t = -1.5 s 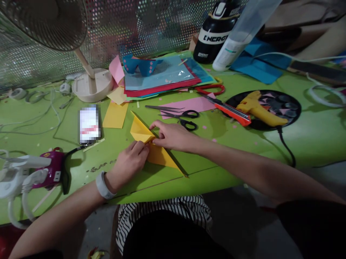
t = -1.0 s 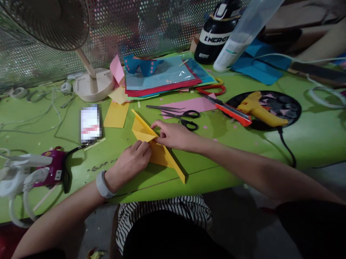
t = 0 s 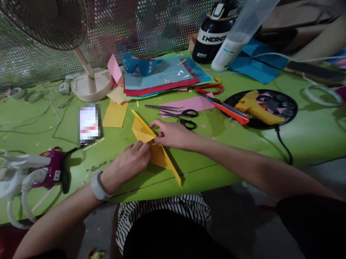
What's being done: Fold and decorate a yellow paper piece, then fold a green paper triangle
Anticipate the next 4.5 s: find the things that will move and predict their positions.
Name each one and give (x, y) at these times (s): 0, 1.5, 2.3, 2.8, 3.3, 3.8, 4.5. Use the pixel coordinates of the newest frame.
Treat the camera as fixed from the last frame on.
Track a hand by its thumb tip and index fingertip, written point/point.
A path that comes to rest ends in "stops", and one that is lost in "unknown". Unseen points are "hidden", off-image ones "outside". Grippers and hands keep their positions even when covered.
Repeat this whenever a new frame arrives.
left hand: (143, 153)/(144, 156) (153, 164)/(150, 149) (146, 153)/(150, 147) (146, 154)/(149, 149) (143, 156)/(146, 152) (151, 169)/(150, 147) (151, 173)/(147, 153)

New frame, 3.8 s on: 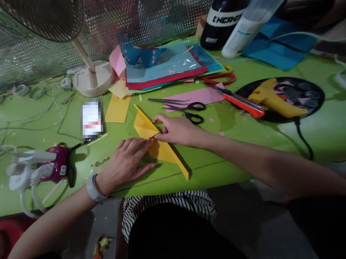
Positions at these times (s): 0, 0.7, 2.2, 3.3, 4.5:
left hand: (154, 165)/(153, 143) (154, 169)/(150, 149) (153, 171)/(155, 155) (154, 172)/(154, 156) (157, 170)/(152, 144)
right hand: (155, 137)/(154, 124) (155, 137)/(154, 124) (151, 143)/(154, 126) (151, 146)/(153, 125) (154, 138)/(152, 124)

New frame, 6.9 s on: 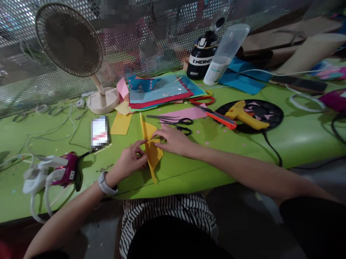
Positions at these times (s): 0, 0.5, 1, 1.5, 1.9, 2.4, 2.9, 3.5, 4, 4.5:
left hand: (147, 156)/(149, 141) (157, 158)/(152, 148) (158, 162)/(155, 147) (159, 168)/(154, 150) (159, 164)/(155, 149) (159, 163)/(153, 149) (158, 158)/(152, 146) stops
right hand: (155, 144)/(153, 138) (157, 145)/(159, 137) (158, 146)/(160, 139) (159, 139)/(158, 136) (159, 142)/(159, 140) (161, 141)/(160, 144) (163, 141)/(162, 144) (163, 142)/(162, 145) (163, 144)/(162, 147) (162, 145)/(164, 148)

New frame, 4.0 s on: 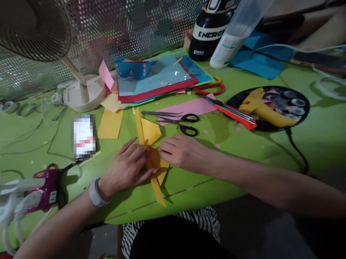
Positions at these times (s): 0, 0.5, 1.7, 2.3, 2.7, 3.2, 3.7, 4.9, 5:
left hand: (157, 170)/(150, 159) (157, 169)/(151, 157) (161, 173)/(157, 151) (154, 164)/(152, 153) (159, 170)/(157, 153) (162, 176)/(154, 156) (162, 176)/(154, 156) (157, 162)/(156, 148) (155, 149)/(150, 145)
right hand: (163, 152)/(163, 154) (163, 153)/(164, 155) (172, 155)/(165, 153) (173, 156)/(165, 154) (174, 156)/(165, 155) (161, 149)/(168, 154) (155, 152)/(169, 155) (158, 151)/(173, 155) (158, 151)/(172, 155)

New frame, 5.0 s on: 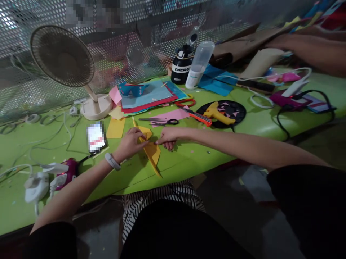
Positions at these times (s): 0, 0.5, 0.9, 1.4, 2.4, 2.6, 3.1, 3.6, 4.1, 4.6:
folded yellow paper piece: (149, 145) (149, 146) (149, 146) (148, 145) (140, 146) (137, 147) (142, 145) (141, 142) (141, 142) (140, 150)
left hand: (150, 142)/(146, 140) (152, 144)/(140, 119) (147, 144)/(139, 121) (145, 133)/(135, 112) (137, 139)/(139, 131) (135, 135)/(135, 129) (143, 141)/(147, 142) (141, 140)/(143, 139) (142, 141)/(143, 144) (143, 150)/(143, 153)
right hand: (153, 145)/(163, 148) (153, 145)/(163, 149) (152, 145)/(164, 148) (152, 146)/(163, 149) (144, 142)/(150, 140) (142, 140)/(148, 140) (144, 139)/(149, 139) (143, 136)/(148, 136) (145, 130)/(152, 138) (149, 130)/(153, 131)

